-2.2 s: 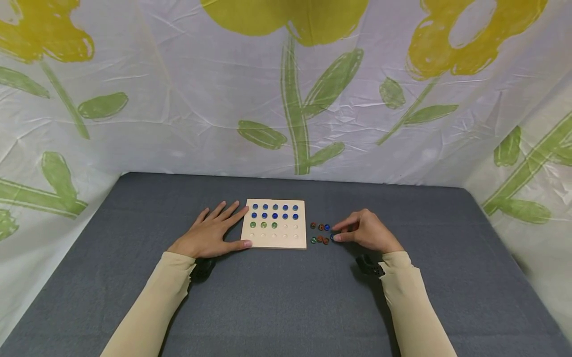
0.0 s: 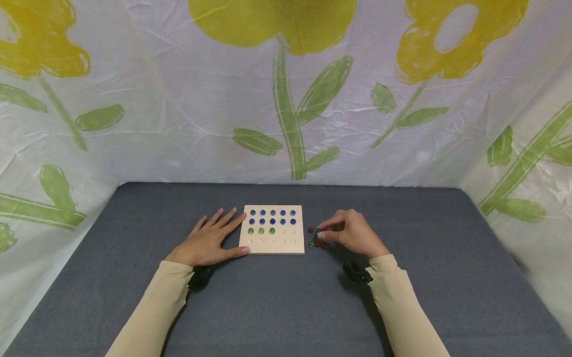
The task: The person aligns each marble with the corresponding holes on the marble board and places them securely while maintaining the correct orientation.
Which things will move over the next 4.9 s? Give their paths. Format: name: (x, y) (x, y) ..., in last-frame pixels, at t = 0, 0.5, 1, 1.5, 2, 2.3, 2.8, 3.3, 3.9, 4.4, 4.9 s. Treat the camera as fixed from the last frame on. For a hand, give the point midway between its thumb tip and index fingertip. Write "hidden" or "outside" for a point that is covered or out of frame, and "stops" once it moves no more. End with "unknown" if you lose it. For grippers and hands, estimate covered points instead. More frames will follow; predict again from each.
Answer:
light blue glass marble: (318, 230) (305, 221) (294, 222) (289, 224) (284, 228) stops
right hand: (313, 233) (299, 224) (288, 223) (284, 225) (279, 228) (277, 230) (277, 230) (278, 229) (297, 220) (315, 215) (323, 219)

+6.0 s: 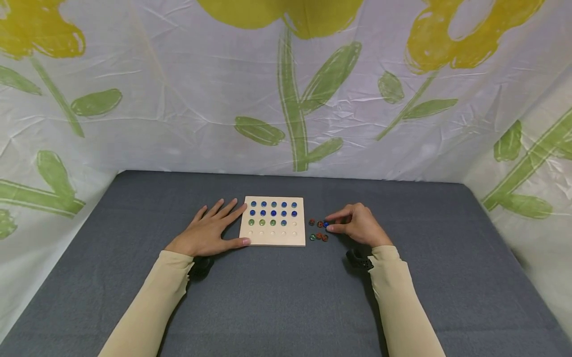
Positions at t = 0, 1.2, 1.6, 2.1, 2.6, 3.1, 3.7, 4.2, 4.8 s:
dark blue glass marble: (326, 225) (326, 224) (326, 220) (316, 219) (304, 215) (296, 218) stops
right hand: (322, 224) (321, 225) (320, 221) (309, 221) (298, 217) (291, 220) (289, 223) (289, 224) (299, 217)

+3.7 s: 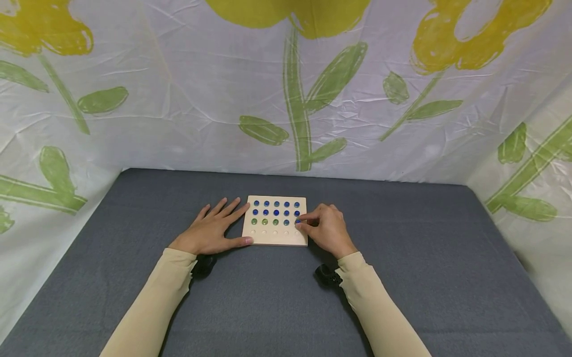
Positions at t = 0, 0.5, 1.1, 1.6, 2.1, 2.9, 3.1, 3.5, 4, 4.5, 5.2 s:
red glass marble: (327, 238) (327, 238) (327, 238) (327, 238) (327, 238) (327, 238) (327, 238) (326, 237) (327, 237) (329, 233) (306, 223)
right hand: (292, 222) (292, 223) (302, 217) (316, 213) (321, 213) (324, 233) (324, 237) (323, 238) (323, 238) (324, 233) (300, 225)

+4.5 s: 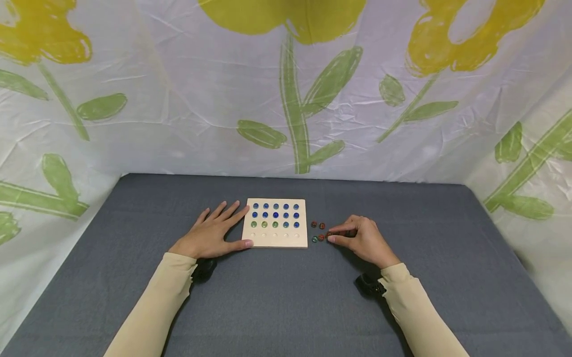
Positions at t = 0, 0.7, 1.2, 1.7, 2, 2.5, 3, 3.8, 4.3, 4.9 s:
red glass marble: (328, 235) (305, 225) (273, 229) (257, 232) (254, 233) stops
right hand: (323, 235) (299, 227) (268, 230) (252, 232) (248, 234) (246, 234) (250, 231) (280, 226) (299, 223) (317, 219)

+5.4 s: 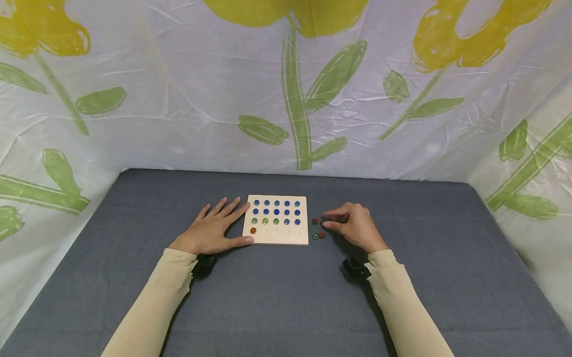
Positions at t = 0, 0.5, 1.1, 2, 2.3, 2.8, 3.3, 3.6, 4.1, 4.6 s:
red glass marble: (323, 222) (322, 222) (323, 222) (320, 217) (312, 219) (296, 219) (280, 220) (274, 223) (267, 228) (265, 230)
right hand: (318, 221) (316, 224) (318, 224) (313, 220) (307, 221) (290, 222) (272, 222) (266, 224) (260, 229) (257, 231)

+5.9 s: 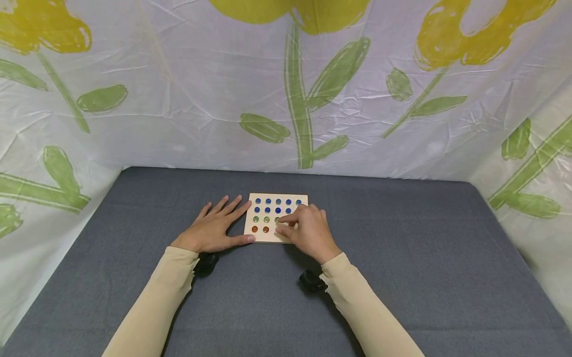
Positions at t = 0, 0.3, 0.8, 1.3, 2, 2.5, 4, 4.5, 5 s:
red glass marble: (323, 233) (323, 233) (323, 233) (323, 233) (323, 233) (323, 233) (325, 228) (315, 224) (296, 222)
right hand: (272, 225) (284, 225) (300, 225) (314, 223) (319, 219) (322, 227) (318, 230) (308, 226) (289, 224)

